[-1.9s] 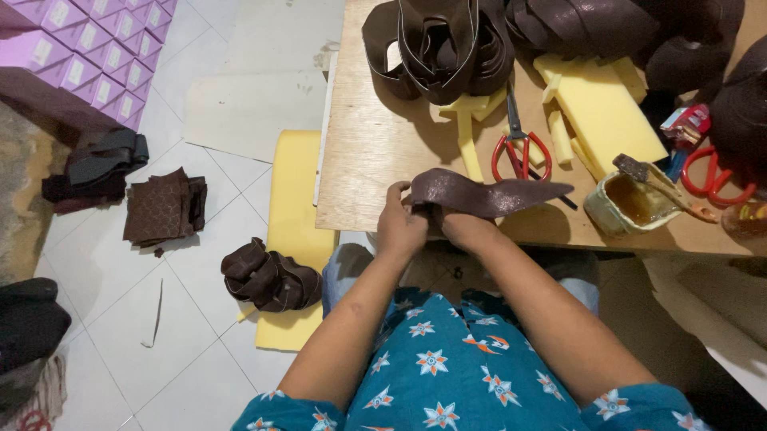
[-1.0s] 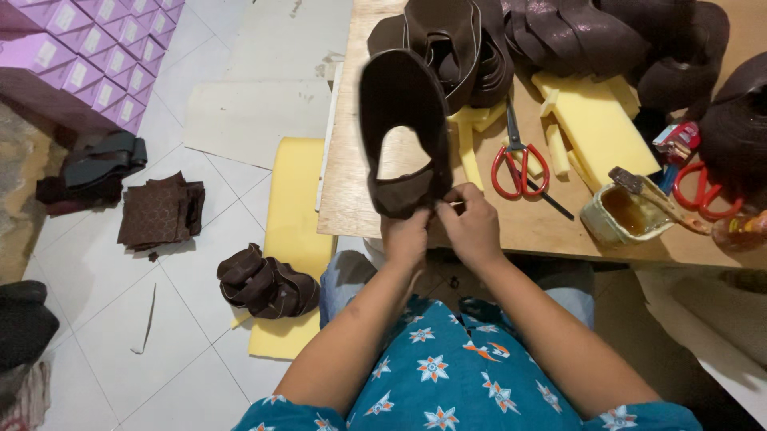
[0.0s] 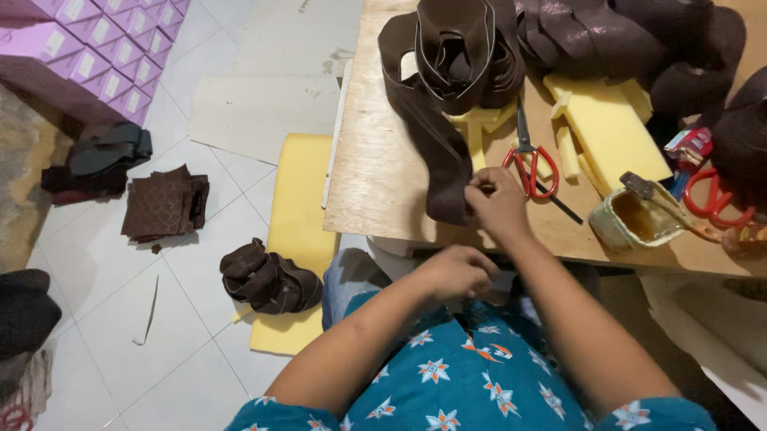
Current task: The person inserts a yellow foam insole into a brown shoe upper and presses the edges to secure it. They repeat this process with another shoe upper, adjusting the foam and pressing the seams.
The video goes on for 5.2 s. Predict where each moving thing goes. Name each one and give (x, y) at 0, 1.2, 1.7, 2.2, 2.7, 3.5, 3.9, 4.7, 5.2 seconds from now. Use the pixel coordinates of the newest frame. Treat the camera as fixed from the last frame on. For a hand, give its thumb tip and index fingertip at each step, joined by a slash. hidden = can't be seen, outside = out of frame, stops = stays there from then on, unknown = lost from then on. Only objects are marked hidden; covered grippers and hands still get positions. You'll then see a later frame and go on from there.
brown leather shoe upper: (441, 162) (425, 213) (426, 214) (439, 219) (452, 246) stops
left hand: (486, 281)/(492, 282) (463, 186)/(463, 200) (465, 183)/(463, 191) (472, 189)/(475, 204) (451, 190)/(458, 181) (453, 199)/(461, 186) (459, 204)/(463, 184) (456, 207)/(460, 188) (455, 210)/(458, 193)
right hand: (471, 190)/(476, 185) (481, 202)/(477, 185) (482, 201)/(476, 189) (484, 195)/(487, 192) (479, 202)/(474, 188) (474, 204)/(483, 187) (476, 199)/(476, 193) (477, 212)/(476, 197) (471, 209)/(469, 192)

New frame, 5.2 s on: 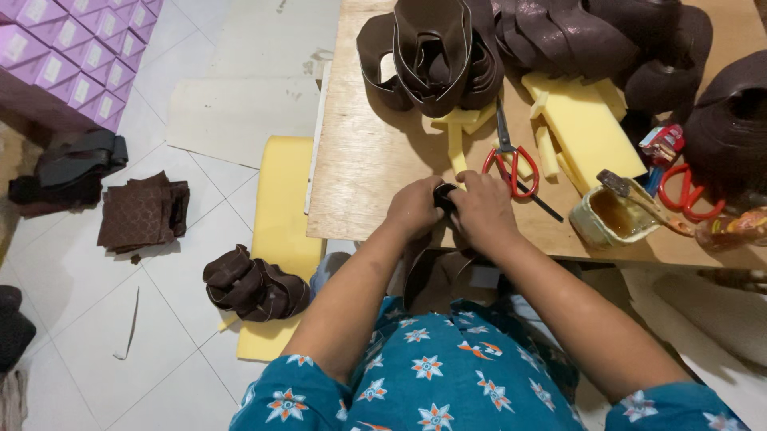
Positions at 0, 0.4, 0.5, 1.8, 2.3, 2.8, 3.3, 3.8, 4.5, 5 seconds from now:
thin black stick tool: (541, 202) (541, 202) (541, 202) (493, 203) (487, 238) hidden hidden hidden (479, 197) (486, 170)
left hand: (439, 211)/(441, 194) (439, 211)/(440, 193) (441, 209)/(441, 193) (437, 213)/(437, 193) (435, 217)/(439, 195) (435, 215)/(439, 196) (436, 215)/(439, 196) (438, 218)/(439, 197) (448, 212)/(448, 197) (456, 200)/(449, 196)
right hand: (454, 210)/(452, 193) (451, 213)/(448, 199) (450, 212)/(450, 199) (482, 208)/(486, 197) (467, 235)/(467, 223) (459, 233)/(455, 218) (467, 237)/(464, 222) (465, 237)/(461, 223) (473, 201)/(474, 196) (476, 199)/(485, 176)

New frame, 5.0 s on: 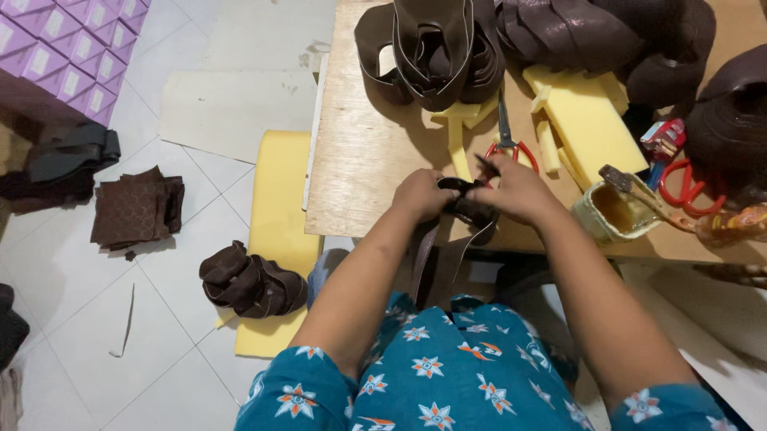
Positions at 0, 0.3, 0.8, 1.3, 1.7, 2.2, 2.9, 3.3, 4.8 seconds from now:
thin black stick tool: (487, 165) (470, 184) (465, 183) (479, 174) (488, 181) (475, 177) (474, 183) (473, 187) (471, 176)
left hand: (455, 195)/(449, 192) (453, 198)/(448, 192) (443, 195)/(445, 181) (438, 189)/(435, 178) (451, 203)/(459, 185) (422, 191)/(422, 172) (443, 175)/(432, 170) (446, 183)/(440, 186) (442, 205)/(427, 178)
right hand: (476, 194)/(485, 171) (461, 214)/(468, 196) (454, 203)/(460, 195) (461, 197)/(469, 183) (482, 196)/(481, 190) (468, 191)/(463, 179) (462, 200)/(453, 195) (463, 193)/(467, 182) (459, 188)/(466, 178)

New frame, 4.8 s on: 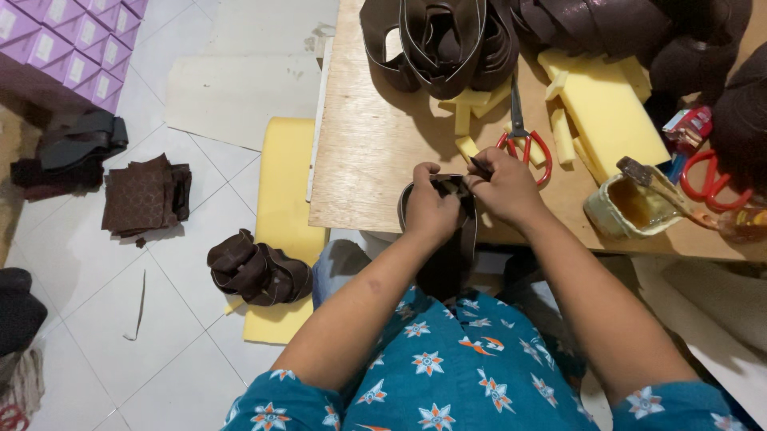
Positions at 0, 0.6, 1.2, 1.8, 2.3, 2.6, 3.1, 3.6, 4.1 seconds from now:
thin black stick tool: (481, 166) (481, 176) (488, 183) (480, 190) (481, 191) (481, 184) (478, 186) (483, 187) (487, 178)
left hand: (449, 196)/(434, 169) (456, 190)/(432, 155) (460, 194)/(430, 152) (455, 194)/(429, 153) (454, 197)/(432, 151) (453, 195)/(429, 152) (446, 197)/(428, 155) (439, 187)/(427, 137) (434, 177)/(441, 175)
right hand: (468, 179)/(476, 169) (465, 184)/(466, 178) (475, 187)/(478, 182) (470, 192)/(472, 184) (470, 194)/(473, 186) (468, 188)/(469, 181) (464, 192)/(465, 185) (470, 192)/(470, 185) (472, 187)/(472, 180)

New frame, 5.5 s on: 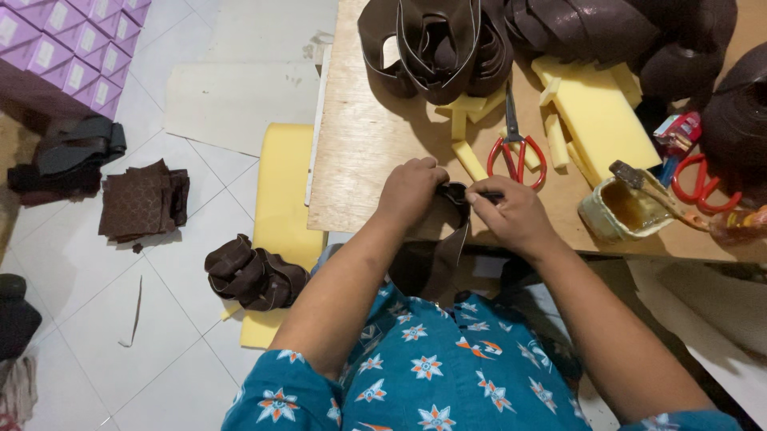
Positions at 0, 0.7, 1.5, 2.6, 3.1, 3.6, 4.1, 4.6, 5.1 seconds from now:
brown leather shoe upper: (435, 243) (437, 244) (438, 241) (440, 238) (443, 234) (456, 234) (459, 233) (468, 212) (476, 106)
thin black stick tool: (488, 194) (499, 194) (488, 196) (496, 179) (505, 153) (508, 163) stops
left hand: (435, 185)/(442, 182) (433, 187)/(440, 186) (435, 185)/(441, 183) (447, 206)/(441, 183) (428, 181)/(430, 177) (435, 175)/(438, 172) (440, 176)/(446, 171) (475, 165)/(476, 139) (466, 177)/(438, 157)
right hand: (473, 196)/(473, 192) (483, 200)/(482, 194) (476, 199)/(476, 191) (482, 178)/(484, 179) (490, 163)/(508, 150) (475, 179)/(477, 167) (478, 183)/(475, 173) (489, 154)/(488, 138) (462, 177)/(462, 157)

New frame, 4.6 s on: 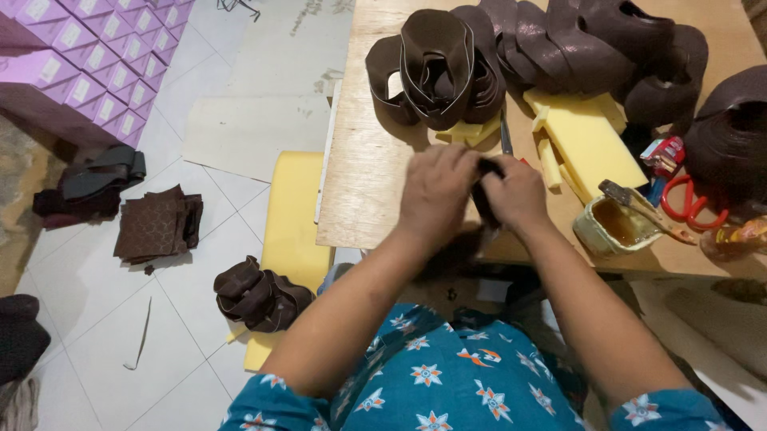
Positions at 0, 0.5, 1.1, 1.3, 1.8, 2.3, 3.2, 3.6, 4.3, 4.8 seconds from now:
brown leather shoe upper: (467, 227) (472, 130) (464, 152) (499, 161) (416, 166) (494, 180) (489, 173) (481, 191) (452, 219) (442, 201)
left hand: (472, 182)/(472, 158) (463, 193)/(438, 176) (442, 190)/(438, 186) (436, 191)/(428, 179) (417, 192)/(427, 189) (426, 194)/(420, 175) (441, 202)/(442, 193) (428, 196)/(420, 181) (414, 196)/(410, 185) (423, 199)/(422, 193)
right hand: (486, 174)/(485, 160) (461, 195)/(461, 177) (459, 191)/(454, 182) (465, 193)/(457, 185) (470, 190)/(456, 193) (476, 195)/(465, 188) (460, 195)/(461, 181) (486, 187)/(470, 181) (458, 215)/(453, 208) (451, 213)/(447, 199)

